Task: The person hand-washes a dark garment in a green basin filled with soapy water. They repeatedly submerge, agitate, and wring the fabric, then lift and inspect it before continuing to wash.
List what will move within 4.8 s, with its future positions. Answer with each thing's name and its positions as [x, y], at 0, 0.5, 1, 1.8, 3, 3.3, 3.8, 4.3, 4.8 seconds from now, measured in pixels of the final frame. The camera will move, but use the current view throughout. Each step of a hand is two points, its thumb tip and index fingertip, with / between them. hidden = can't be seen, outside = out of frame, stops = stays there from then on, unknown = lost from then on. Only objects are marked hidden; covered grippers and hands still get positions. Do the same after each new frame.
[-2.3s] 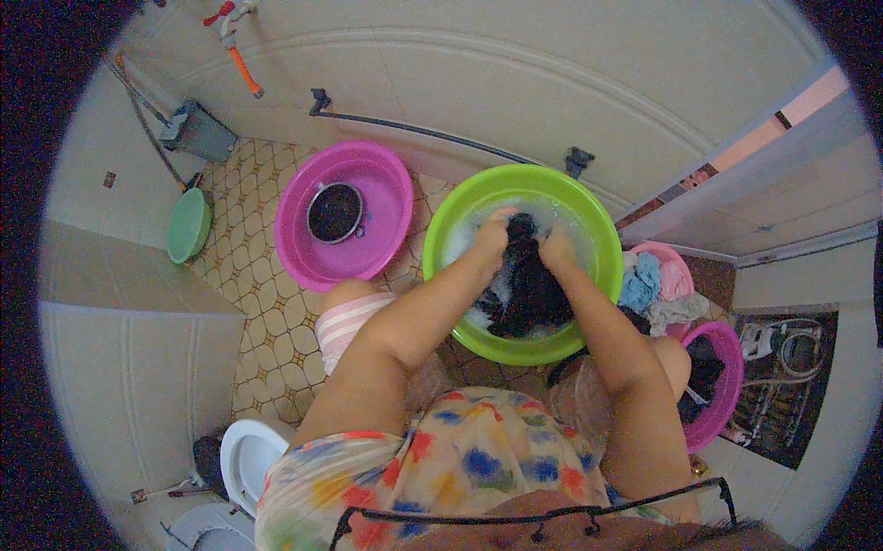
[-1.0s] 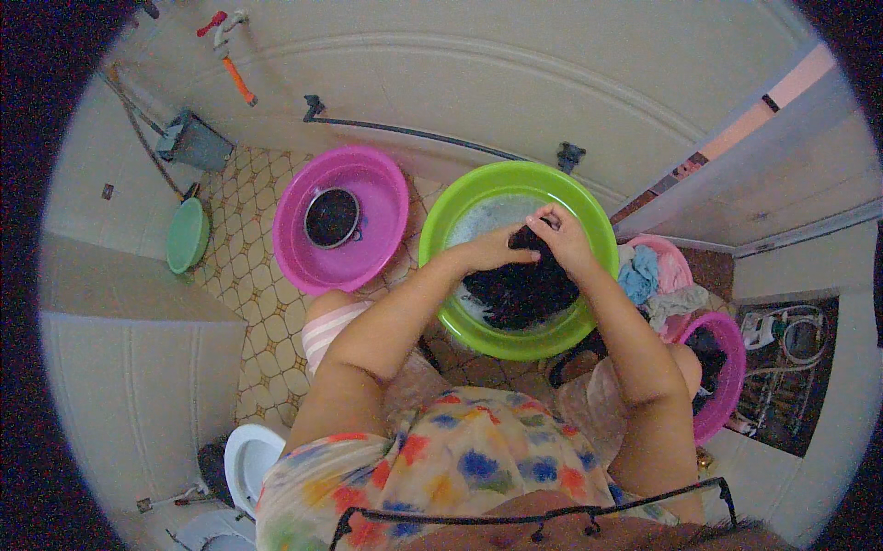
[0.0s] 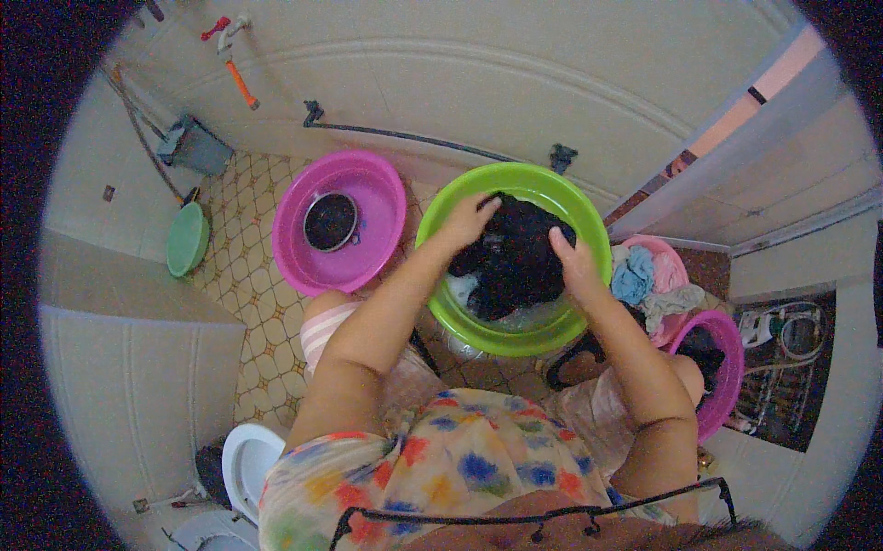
black garment: [516, 256] [528, 285] [511, 272] [508, 293] [509, 295] [514, 295] [512, 289] [509, 296] [519, 284]
left hand: [496, 202]/[490, 194] [495, 278]/[485, 275] [499, 229]/[508, 203] [499, 206]/[513, 212] [497, 208]/[511, 216] [506, 214]/[522, 224] [504, 231]/[493, 216] [506, 209]/[522, 220] [499, 211]/[510, 220]
right hand: [551, 235]/[555, 218] [555, 244]/[541, 252] [518, 239]/[532, 207] [490, 242]/[497, 239] [495, 236]/[502, 238] [502, 235]/[506, 242] [521, 246]/[529, 241] [490, 241]/[496, 240] [528, 221]/[531, 226]

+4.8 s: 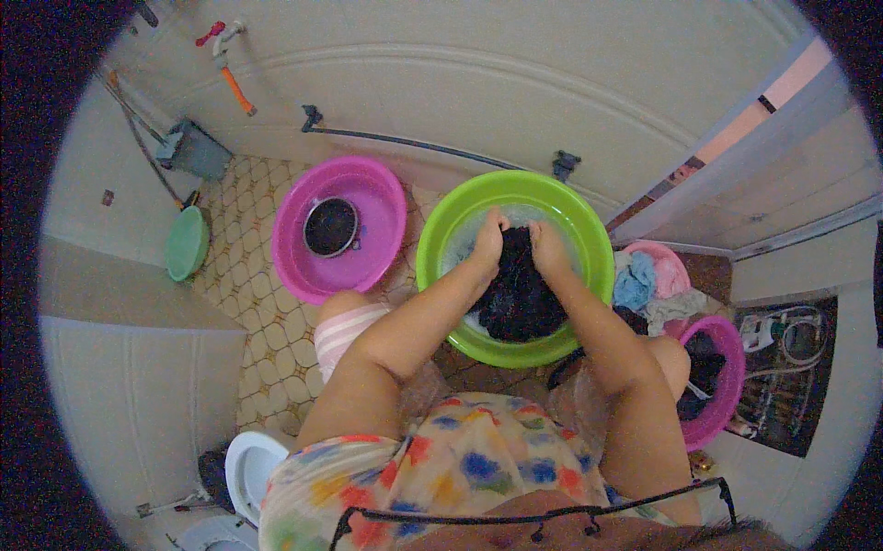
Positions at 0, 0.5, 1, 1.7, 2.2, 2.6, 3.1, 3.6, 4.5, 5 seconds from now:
black garment: [519, 291] [518, 289] [510, 305] [516, 290] [508, 304] [519, 291] [518, 292] [508, 303] [515, 286] [503, 302]
right hand: [528, 227]/[531, 231] [525, 236]/[537, 226] [492, 256]/[500, 257] [526, 245]/[538, 230] [486, 259]/[494, 254] [523, 229]/[530, 229] [526, 235]/[544, 222] [485, 253]/[493, 254] [523, 237]/[537, 225] [481, 255]/[492, 253]

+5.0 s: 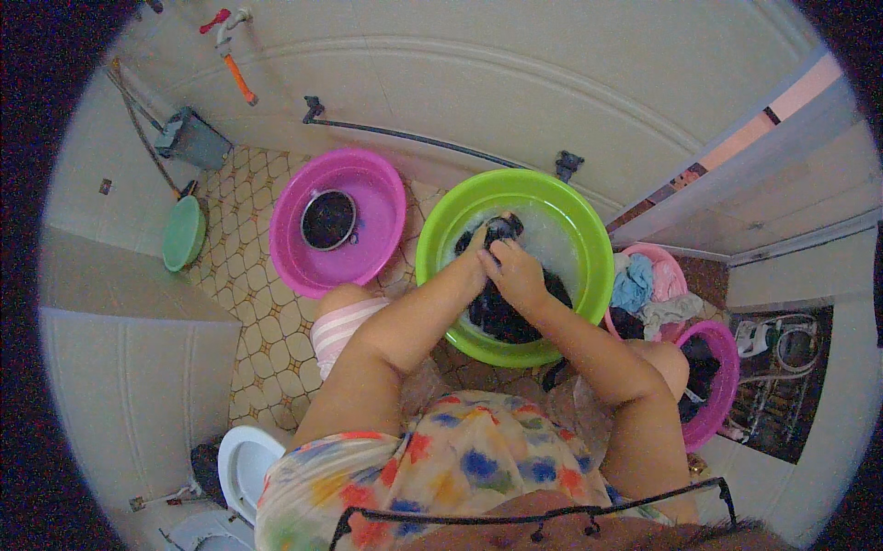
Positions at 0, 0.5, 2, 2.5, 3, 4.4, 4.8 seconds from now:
black garment: [506, 304] [518, 288] [515, 271] [527, 285] [517, 292] [514, 275] [507, 283]
left hand: [506, 219]/[517, 219] [518, 224]/[520, 225] [477, 177]/[489, 192] [518, 271]/[518, 232] [495, 254]/[514, 242] [480, 224]/[491, 227] [494, 240]/[496, 205]
right hand: [486, 258]/[497, 255] [533, 225]/[539, 224] [534, 239]/[526, 240] [559, 248]/[555, 240] [536, 278]/[532, 240] [566, 229]/[552, 229] [507, 255]/[521, 221]

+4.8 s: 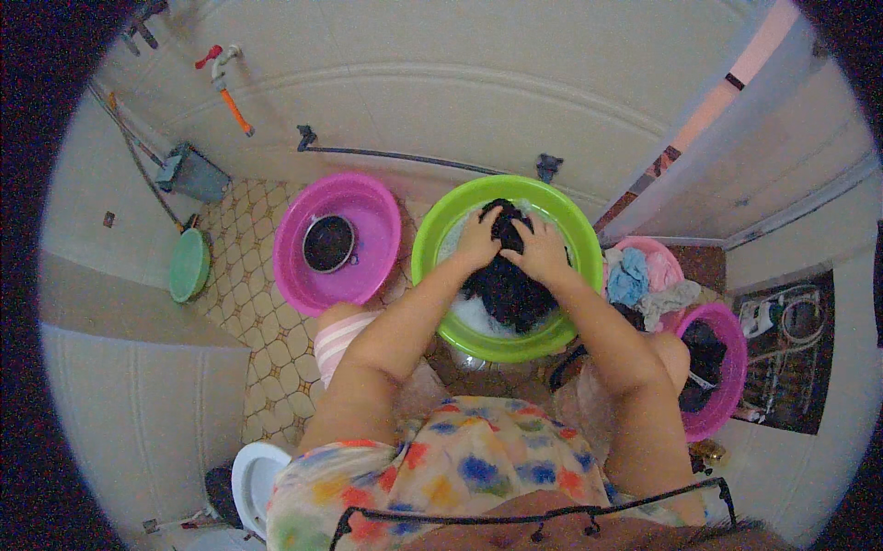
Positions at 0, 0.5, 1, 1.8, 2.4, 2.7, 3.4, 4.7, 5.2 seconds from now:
black garment: [512, 280] [511, 289] [502, 302] [512, 292] [500, 301] [506, 290] [504, 292] stops
left hand: [496, 240]/[496, 207] [494, 229]/[492, 223] [498, 219]/[514, 224] [489, 237]/[493, 228] [498, 222]/[512, 226] [492, 222]/[508, 228] [494, 220]/[506, 224] [499, 223]/[508, 224] [500, 226]/[513, 231]
right hand: [510, 251]/[520, 218] [519, 240]/[529, 225] [487, 257]/[496, 254] [513, 252]/[529, 246] [481, 259]/[488, 252] [507, 231]/[514, 234] [503, 235]/[513, 231] [510, 234]/[517, 229] [496, 245]/[503, 242]

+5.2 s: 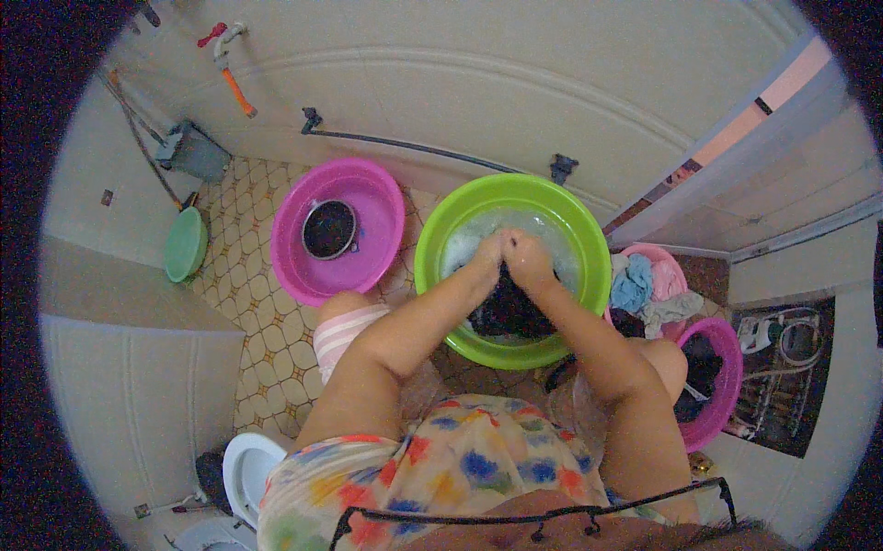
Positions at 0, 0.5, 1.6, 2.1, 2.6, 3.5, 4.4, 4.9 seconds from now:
black garment: [509, 300] [514, 290] [515, 289] [525, 263] [534, 256] [512, 276] [511, 264] [508, 288]
left hand: [504, 226]/[517, 232] [491, 226]/[497, 225] [502, 207]/[519, 223] [499, 187]/[503, 197] [529, 257]/[524, 231] [505, 268]/[509, 252] [495, 238]/[494, 205] [500, 250]/[501, 230]
right hand: [500, 247]/[507, 244] [522, 255]/[533, 247] [524, 224]/[524, 227] [552, 209]/[540, 208] [579, 209]/[569, 189] [557, 262]/[552, 228] [527, 246]/[539, 214] [511, 260]/[516, 229]

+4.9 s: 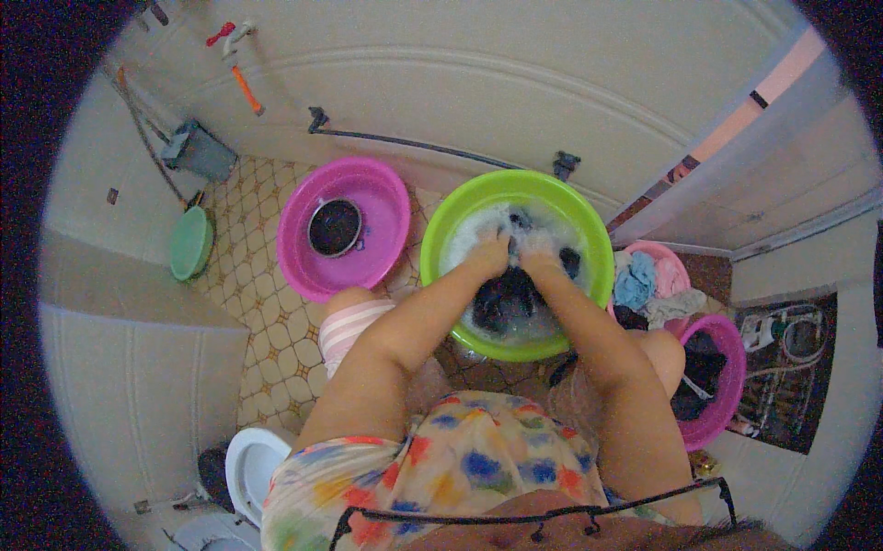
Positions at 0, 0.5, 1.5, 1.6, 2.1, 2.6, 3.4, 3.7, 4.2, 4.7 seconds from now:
left hand: [503, 250]/[503, 230] [501, 209]/[515, 215] [506, 238]/[500, 229] [508, 232]/[505, 227] [507, 211]/[521, 214] [507, 220]/[506, 219] [502, 209]/[521, 216] [503, 210]/[515, 214] [504, 223]/[509, 215] [501, 207]/[515, 216]
right hand: [514, 259]/[518, 229] [496, 250]/[508, 241] [524, 251]/[537, 227] [517, 240]/[530, 219] [494, 251]/[499, 244] [532, 227]/[542, 227] [496, 242]/[501, 239] [521, 222]/[525, 224] [530, 246]/[539, 237] [489, 248]/[498, 247]

